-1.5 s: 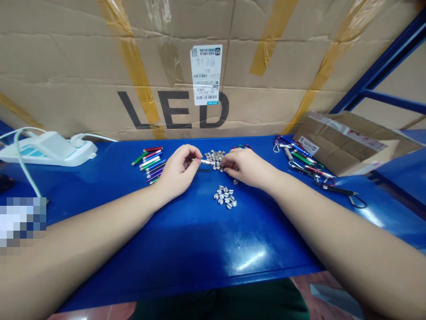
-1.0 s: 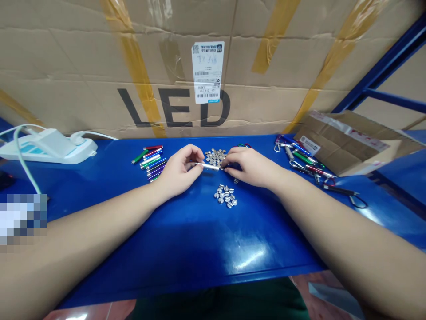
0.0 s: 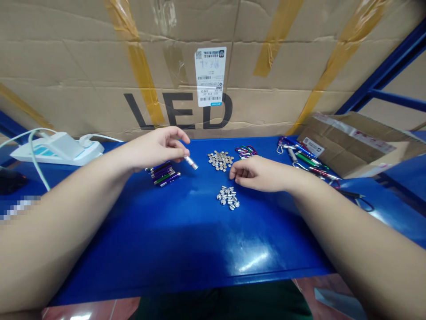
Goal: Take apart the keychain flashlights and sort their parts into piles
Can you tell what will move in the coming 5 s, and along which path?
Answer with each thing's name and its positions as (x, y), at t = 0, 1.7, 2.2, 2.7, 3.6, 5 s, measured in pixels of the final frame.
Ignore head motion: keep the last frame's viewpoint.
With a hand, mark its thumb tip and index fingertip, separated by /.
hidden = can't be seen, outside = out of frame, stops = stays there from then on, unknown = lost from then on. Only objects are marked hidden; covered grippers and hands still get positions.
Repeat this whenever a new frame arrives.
silver flashlight body: (189, 160) hidden (163, 178) stops
right hand: (240, 181)/(232, 182) (281, 143)/(279, 138) (279, 147)/(278, 146) unknown

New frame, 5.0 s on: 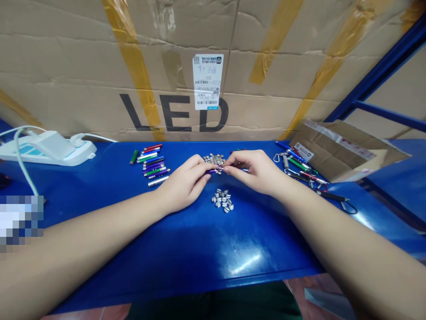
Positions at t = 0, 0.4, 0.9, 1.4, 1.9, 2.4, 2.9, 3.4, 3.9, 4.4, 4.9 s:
purple flashlight body: (209, 172) (210, 174) (207, 175) (204, 169) (201, 167) (200, 168) (209, 174) (210, 175) (210, 176) (211, 177) (210, 181)
purple carabiner clip: hidden hidden hidden (226, 173) (249, 172) (251, 164) hidden hidden hidden hidden hidden
silver end cap of purple flashlight: hidden hidden hidden (217, 168) (211, 167) (216, 171) (222, 175) stops
left hand: (209, 175)/(220, 167) (210, 177)/(221, 169) (210, 178)/(221, 168) (210, 170)/(216, 162) (207, 168)/(212, 164) (208, 171)/(212, 166) (213, 178)/(215, 171) (214, 178)/(214, 177) (214, 174)/(211, 186) (215, 182)/(215, 186) (215, 177)/(205, 193)
right hand: (224, 169)/(226, 172) (227, 171)/(232, 177) (223, 172)/(226, 180) (227, 170)/(228, 173) (257, 175)/(257, 173) (250, 160)/(253, 160) (219, 175)/(225, 184) (219, 176)/(229, 183) (221, 176)/(223, 182) (218, 181)/(222, 180) (221, 181)/(220, 189)

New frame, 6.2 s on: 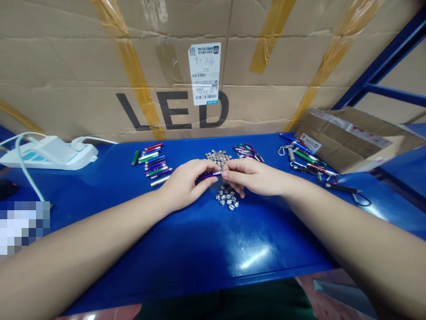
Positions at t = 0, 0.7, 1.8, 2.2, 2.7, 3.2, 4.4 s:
silver end cap of purple flashlight: (222, 173) (248, 179) hidden hidden hidden hidden hidden
bunch of silver button batteries: hidden hidden hidden (226, 181) (228, 171) (230, 164) (227, 161)
left hand: (216, 178)/(219, 173) (219, 175)/(220, 175) (218, 175)/(219, 170) (219, 175)/(231, 176) (203, 165)/(214, 166) (203, 168)/(213, 169) (202, 168)/(212, 169)
right hand: (218, 175)/(230, 183) (249, 184)/(256, 188) (220, 158)/(220, 165) (217, 160)/(215, 170) (245, 169)/(238, 167) (239, 171)/(230, 171) (232, 164)/(229, 164)

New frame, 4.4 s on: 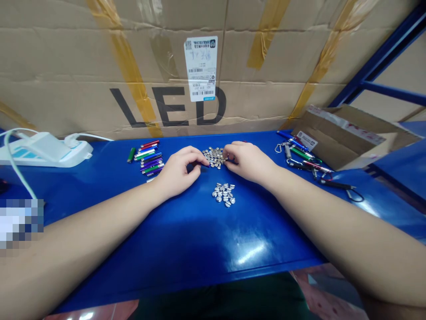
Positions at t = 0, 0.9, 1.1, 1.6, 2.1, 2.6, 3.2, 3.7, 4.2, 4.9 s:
purple flashlight body: hidden hidden hidden hidden hidden (203, 161) (182, 163) (166, 175) (162, 173) (155, 171)
black flashlight body: hidden hidden hidden hidden hidden hidden hidden hidden (296, 154) (204, 163)
left hand: (199, 165)/(208, 166) (198, 165)/(208, 167) (198, 165)/(208, 167) (198, 166)/(208, 167) (198, 166)/(208, 167) (207, 164)/(204, 157) (188, 166)/(194, 156) (158, 179)/(163, 174) (181, 175)/(178, 167) (220, 159)/(212, 159)
right hand: (229, 161)/(225, 161) (231, 165)/(227, 168) (230, 164)/(227, 166) (225, 164)/(222, 166) (225, 163)/(223, 165) (232, 157)/(232, 156) (249, 151)/(250, 150) (295, 158)/(300, 158) (286, 154)/(287, 151) (215, 173)/(226, 172)

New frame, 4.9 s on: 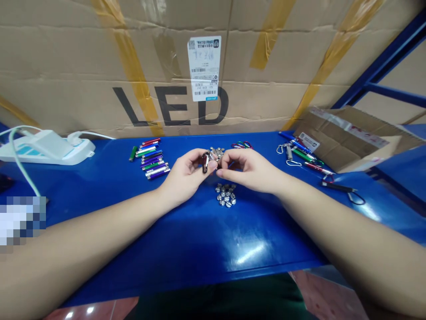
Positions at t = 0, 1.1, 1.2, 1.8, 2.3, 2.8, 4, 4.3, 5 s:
black carabiner clip: hidden (233, 165) (232, 164) hidden hidden hidden (223, 169) stops
left hand: (222, 160)/(214, 159) (222, 174)/(214, 176) (224, 172)/(218, 176) (220, 167)/(213, 174) (218, 168)/(217, 163) (221, 169)/(215, 170) (219, 172)/(219, 168) (218, 168)/(216, 166) (219, 167)/(216, 170)
right hand: (216, 173)/(227, 172) (221, 175)/(224, 168) (222, 172)/(224, 169) (227, 166)/(223, 171) (228, 160)/(233, 154) (216, 172)/(219, 165) (223, 171)/(225, 173) (221, 175)/(221, 170) (222, 173)/(219, 170)

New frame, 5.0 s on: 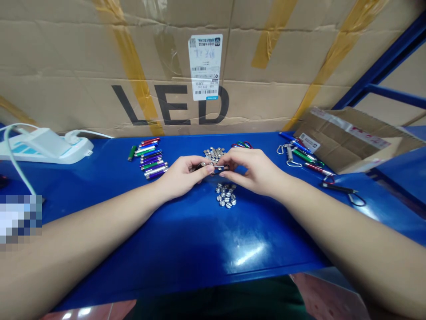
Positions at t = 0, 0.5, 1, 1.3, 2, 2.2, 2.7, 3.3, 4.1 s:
black flashlight body: (202, 166) (201, 167) (196, 162) (197, 165) (202, 175) (201, 172) (201, 172) (210, 168) (203, 164)
black carabiner clip: (220, 170) (220, 172) (217, 177) (256, 155) hidden hidden hidden hidden hidden
silver end cap of black flashlight: hidden hidden (208, 158) (211, 164) (217, 177) (224, 168) (232, 185) hidden hidden
left hand: (219, 167)/(216, 170) (222, 170)/(218, 171) (216, 159)/(214, 162) (216, 164)/(218, 164) (221, 180)/(217, 183) (220, 177)/(220, 176) (217, 176)/(220, 175) (217, 173)/(224, 160) (207, 163)/(216, 167)
right hand: (222, 173)/(220, 170) (220, 177)/(217, 176) (222, 183)/(220, 176) (257, 155)/(259, 156) (215, 181)/(215, 180) (232, 174)/(224, 175) (239, 186)/(233, 190) (221, 149)/(215, 160) (221, 158)/(217, 165)

